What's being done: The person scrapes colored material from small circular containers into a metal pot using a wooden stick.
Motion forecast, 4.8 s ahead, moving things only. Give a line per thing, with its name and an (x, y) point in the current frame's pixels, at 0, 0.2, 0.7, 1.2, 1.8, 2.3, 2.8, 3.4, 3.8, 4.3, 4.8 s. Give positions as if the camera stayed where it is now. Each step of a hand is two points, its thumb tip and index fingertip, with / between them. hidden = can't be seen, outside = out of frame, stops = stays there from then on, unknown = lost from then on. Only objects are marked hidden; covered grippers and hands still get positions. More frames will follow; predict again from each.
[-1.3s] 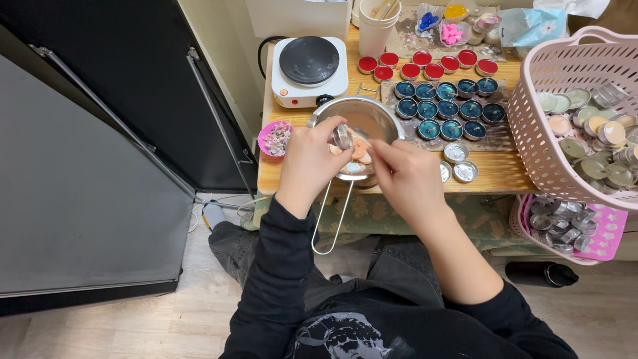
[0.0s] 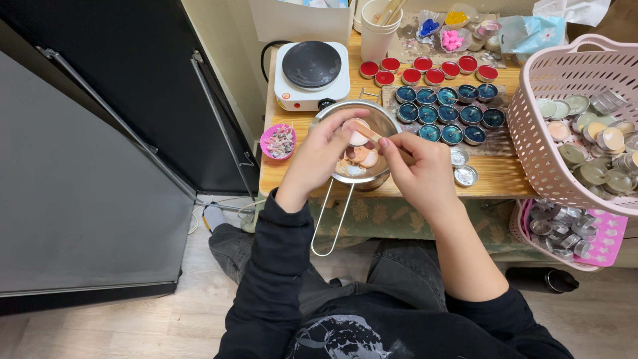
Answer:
wooden stick: (369, 133) (369, 133) (369, 141) (372, 144) (365, 144) (364, 144) (380, 139) (369, 129) (352, 146) (352, 147) (363, 140)
small metal tealight tin: (356, 133) (353, 133) (357, 130) (351, 132) (348, 132) (348, 132) (347, 133) (340, 130) (342, 138) (344, 144) (339, 138)
peach wax disc with red spot: (356, 133) (353, 133) (357, 130) (351, 133) (349, 132) (349, 133) (369, 134) (358, 166) stops
left hand: (355, 124)/(368, 114) (368, 152)/(366, 119) (369, 146)/(370, 113) (364, 145)/(357, 122) (360, 146)/(357, 130) (362, 146)/(359, 131) (362, 146)/(360, 125) (342, 137)/(341, 115) (349, 147)/(345, 126) (350, 150)/(343, 134) (354, 152)/(342, 128)
right hand: (384, 143)/(385, 145) (387, 143)/(387, 144) (383, 151)/(384, 144) (385, 155)/(385, 150) (379, 152)/(378, 147) (373, 150)/(373, 145) (388, 141)/(382, 142) (388, 138)/(385, 132) (370, 161)/(365, 147) (367, 165)/(361, 149) (378, 156)/(376, 143)

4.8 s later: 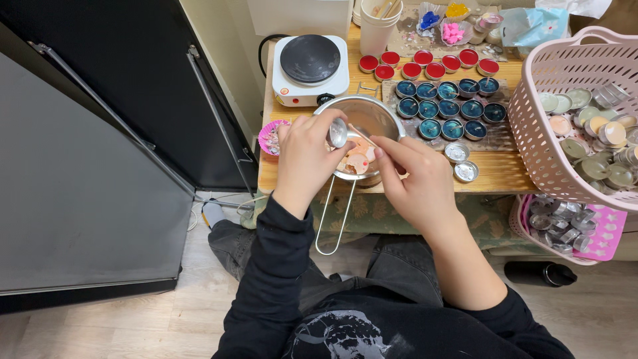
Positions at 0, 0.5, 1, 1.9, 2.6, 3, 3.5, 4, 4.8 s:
wooden stick: (362, 135) (386, 144) (395, 139) (498, 156) (521, 156) outside outside outside (411, 112)
small metal tealight tin: (338, 133) (334, 134) (386, 186) hidden hidden hidden hidden hidden hidden
peach tealight in metal tin: hidden hidden hidden (555, 121) (555, 121) (563, 111) (572, 99) (581, 88) (369, 124)
left hand: (353, 147)/(341, 122) (361, 149)/(336, 117) (414, 211)/(387, 161) (438, 160)/(424, 141) (495, 161)/(498, 124) (580, 92)/(593, 77) (529, 99)/(532, 96) (587, 96)/(604, 60) (376, 149)/(372, 107)
right hand: (378, 151)/(375, 137) (399, 151)/(398, 144) (413, 153)/(412, 141) (515, 175)/(511, 161) (536, 182)/(540, 165) outside outside outside (430, 133)/(421, 110)

